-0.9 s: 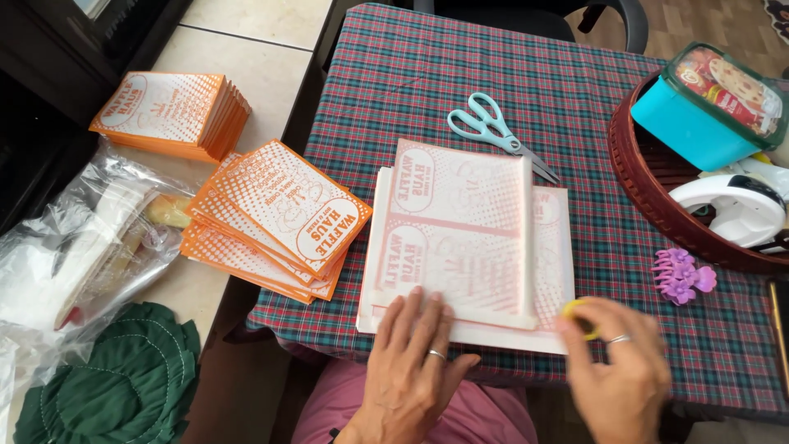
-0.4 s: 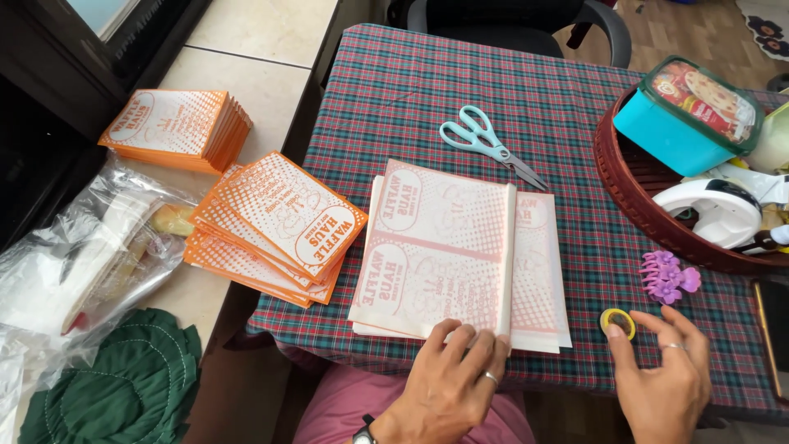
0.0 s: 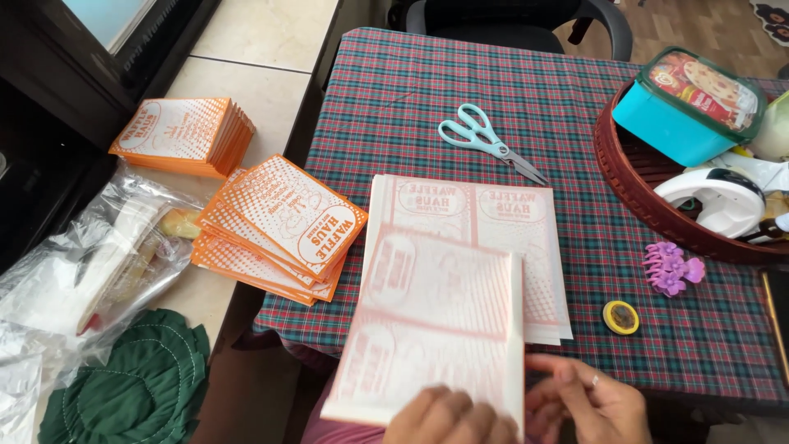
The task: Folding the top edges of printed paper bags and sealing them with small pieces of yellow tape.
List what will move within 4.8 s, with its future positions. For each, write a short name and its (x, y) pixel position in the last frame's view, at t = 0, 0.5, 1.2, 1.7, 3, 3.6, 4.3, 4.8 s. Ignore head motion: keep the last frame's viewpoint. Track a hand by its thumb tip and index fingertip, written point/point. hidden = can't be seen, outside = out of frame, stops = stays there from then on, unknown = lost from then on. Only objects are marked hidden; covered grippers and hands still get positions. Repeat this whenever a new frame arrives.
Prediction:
orange and white printed Waffle Haus paper bag sheet: (429, 331) (451, 394) (444, 379) (435, 383) (461, 224) (448, 245) stops
left hand: (497, 408)/(493, 433) (470, 377)/(481, 354) (450, 353)/(449, 350) (436, 342)/(433, 348) (415, 300)/(429, 290) (408, 312)/(417, 303) (396, 322)/(424, 307) (418, 296)/(427, 304)
right hand: (559, 364)/(527, 362) (499, 389)/(498, 368) (503, 404)/(499, 386) (487, 404)/(487, 404) (530, 310)/(516, 299) (488, 320)/(479, 307) (487, 312)/(483, 306) (489, 311)/(483, 308)

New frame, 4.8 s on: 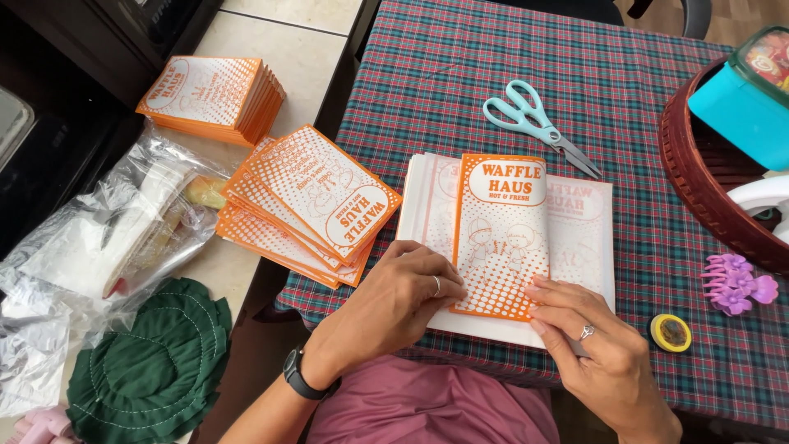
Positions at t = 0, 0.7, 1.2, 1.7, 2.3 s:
orange and white printed Waffle Haus paper bag sheet: (499, 237) (506, 236) (506, 235) (509, 232) (598, 435)
left hand: (458, 295)/(466, 303) (471, 303)/(472, 305) (463, 312)/(468, 303) (462, 306)/(471, 295) outside
right hand: (536, 318)/(529, 314) (548, 329)/(544, 312) (541, 319)/(538, 309) (548, 318)/(544, 305) outside/(640, 398)

